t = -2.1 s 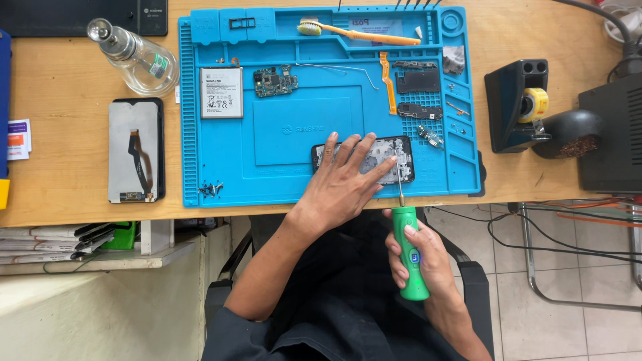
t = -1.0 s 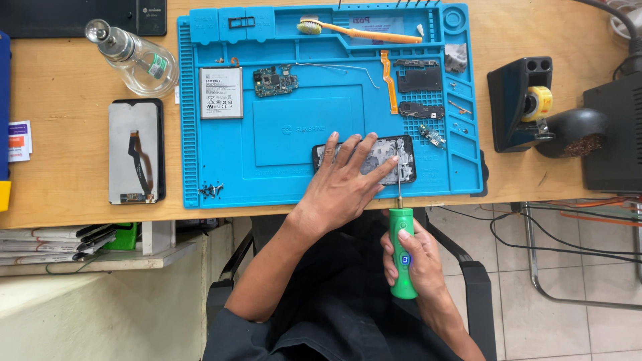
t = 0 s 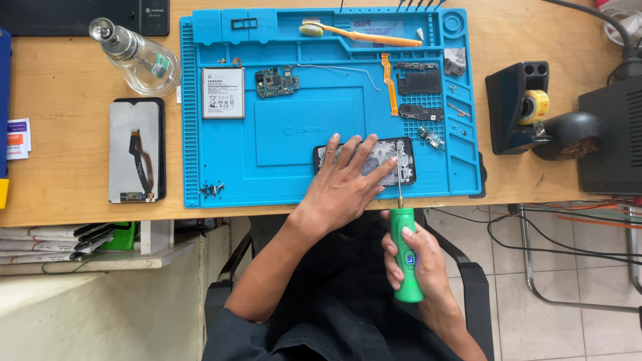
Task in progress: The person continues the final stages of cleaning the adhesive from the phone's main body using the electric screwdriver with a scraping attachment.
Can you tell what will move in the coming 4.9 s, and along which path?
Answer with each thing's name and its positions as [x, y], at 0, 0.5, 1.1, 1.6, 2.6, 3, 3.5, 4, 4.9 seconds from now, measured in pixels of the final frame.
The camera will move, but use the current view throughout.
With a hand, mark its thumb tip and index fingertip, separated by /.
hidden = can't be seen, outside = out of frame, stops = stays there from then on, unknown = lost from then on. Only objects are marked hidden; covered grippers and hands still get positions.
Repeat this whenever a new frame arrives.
green electric screwdriver: [405, 252] [406, 251] [407, 252] [412, 263] [402, 267] [420, 271] [437, 265] [425, 260] [423, 259]
left hand: [382, 187]/[395, 160] [381, 187]/[394, 160] [383, 189]/[379, 153] [356, 183]/[359, 163] [300, 228]/[289, 245] [205, 230]/[211, 235] [326, 197]/[314, 185] [418, 234]/[403, 176] [419, 228]/[404, 175]
right hand: [402, 229]/[383, 215] [404, 227]/[383, 212] [402, 234]/[389, 214] [400, 269]/[382, 238] [401, 292]/[386, 247] [413, 293]/[399, 257] [432, 247]/[409, 237] [418, 240]/[400, 234] [415, 236]/[394, 227]

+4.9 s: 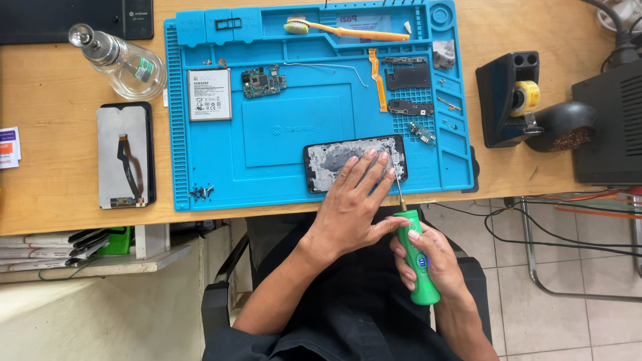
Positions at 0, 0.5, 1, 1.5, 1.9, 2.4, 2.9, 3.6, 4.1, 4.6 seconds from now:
green electric screwdriver: [416, 255] [420, 264] [416, 272] [413, 270] [413, 273] [399, 264] [312, 280] [315, 299] [317, 320] [329, 323]
left hand: [411, 224]/[394, 171] [373, 182]/[366, 152] [347, 192]/[353, 185] [332, 210]/[323, 221] [319, 205]/[311, 226] [359, 259]/[370, 212] [350, 274]/[344, 279] [365, 273]/[356, 288] [369, 279]/[360, 303] [365, 272]/[360, 300]
right hand: [408, 232]/[387, 224] [414, 251]/[388, 233] [401, 274]/[387, 256] [402, 289]/[394, 254] [404, 293]/[400, 254] [389, 281]/[387, 236] [392, 265]/[378, 258] [407, 252]/[407, 245] [411, 246]/[411, 238] [398, 216]/[414, 234]

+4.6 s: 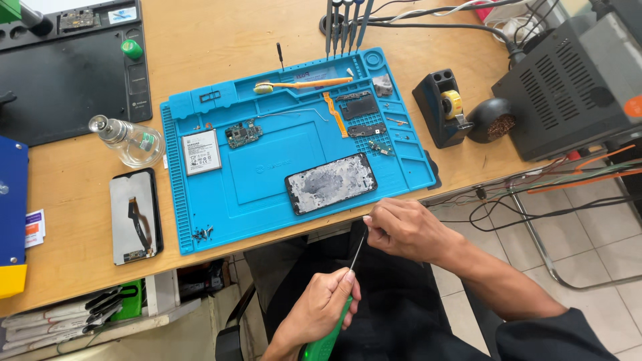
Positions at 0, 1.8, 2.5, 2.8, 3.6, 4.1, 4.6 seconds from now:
green electric screwdriver: [331, 329] [314, 322] [337, 297] [376, 267] [394, 246] [387, 246] [380, 247]
left hand: [355, 274]/[356, 302] [320, 268]/[327, 289] [336, 246]/[349, 265] [360, 232]/[376, 246] [372, 212]/[349, 191] [366, 207]/[350, 190] [353, 202]/[348, 190]

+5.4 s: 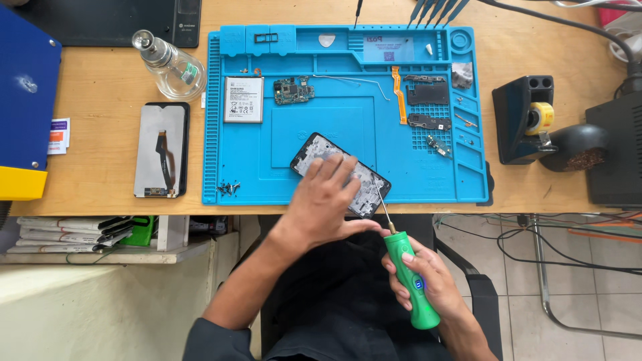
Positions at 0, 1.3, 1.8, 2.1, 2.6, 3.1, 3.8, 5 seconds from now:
green electric screwdriver: [410, 277] [407, 279] [385, 265] [379, 262] [374, 251] [399, 284] stops
left hand: [379, 225]/[352, 186] [360, 215]/[372, 182] [364, 214]/[373, 182] [364, 213]/[372, 182] [367, 212]/[371, 184] [368, 210]/[372, 182] [370, 209]/[373, 181] [351, 204]/[358, 188]
right hand: [402, 254]/[381, 231] [396, 261]/[384, 233] [377, 257]/[381, 229] [372, 256]/[377, 227] [367, 251]/[381, 225] [390, 266]/[382, 236] [387, 261]/[378, 235] [382, 282]/[375, 245]

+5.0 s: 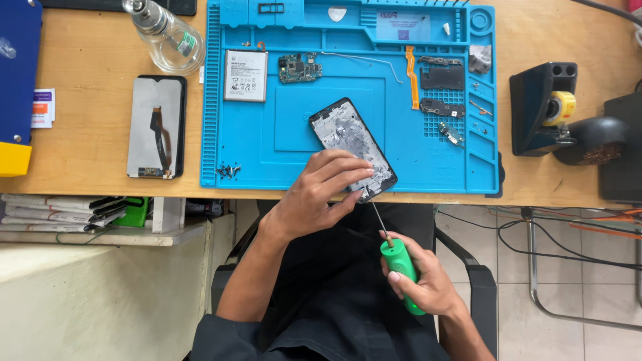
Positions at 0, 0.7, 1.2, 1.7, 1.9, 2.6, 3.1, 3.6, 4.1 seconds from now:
green electric screwdriver: [402, 272] [413, 248] [406, 248] [399, 257] [399, 260] [397, 268] [426, 281] [419, 274] [416, 276]
left hand: [363, 192]/[372, 176] [335, 205]/[330, 208] [321, 200]/[314, 214] [312, 206]/[305, 223] [312, 207]/[306, 224] [310, 207]/[306, 225] [286, 222]/[282, 205] [344, 233]/[347, 220] [340, 238]/[321, 252]
right hand: [389, 272]/[383, 234] [407, 260]/[402, 218] [407, 256]/[397, 224] [396, 268]/[391, 233] [395, 272]/[391, 236] [391, 282]/[390, 242] [417, 295]/[418, 247] [408, 293]/[407, 246] [407, 298]/[403, 250]

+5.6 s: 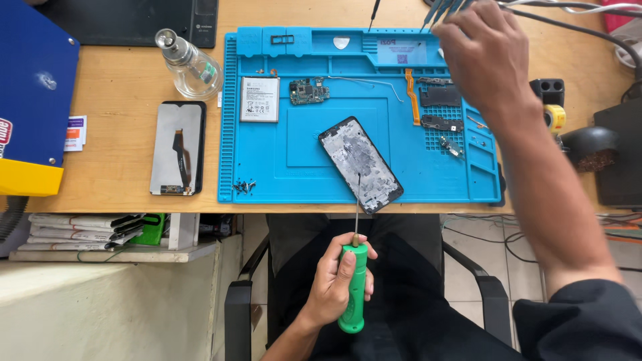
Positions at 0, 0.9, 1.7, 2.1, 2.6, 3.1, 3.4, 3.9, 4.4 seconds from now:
green electric screwdriver: [353, 285] [337, 270] [329, 243] [330, 244] [326, 247] [353, 278] [363, 289] [375, 320] [348, 262]
dark metal tweezers: hidden hidden [407, 198] [408, 197] [409, 198] [409, 191] [413, 185] [487, 149] [424, 192]
left hand: [352, 254]/[367, 243] [345, 251]/[350, 234] [354, 245]/[346, 226] [354, 248]/[347, 228] [354, 244]/[346, 230] [381, 264]/[378, 255] [378, 256]/[388, 256] [397, 295]/[402, 292] [372, 242]/[355, 226]
right hand: [441, 43]/[437, 40] outside [406, 210]/[408, 189] [407, 210]/[409, 191] [405, 203]/[407, 195] [411, 193]/[411, 191] [412, 185]/[412, 193] [488, 150]/[477, 151] [424, 197]/[425, 184]

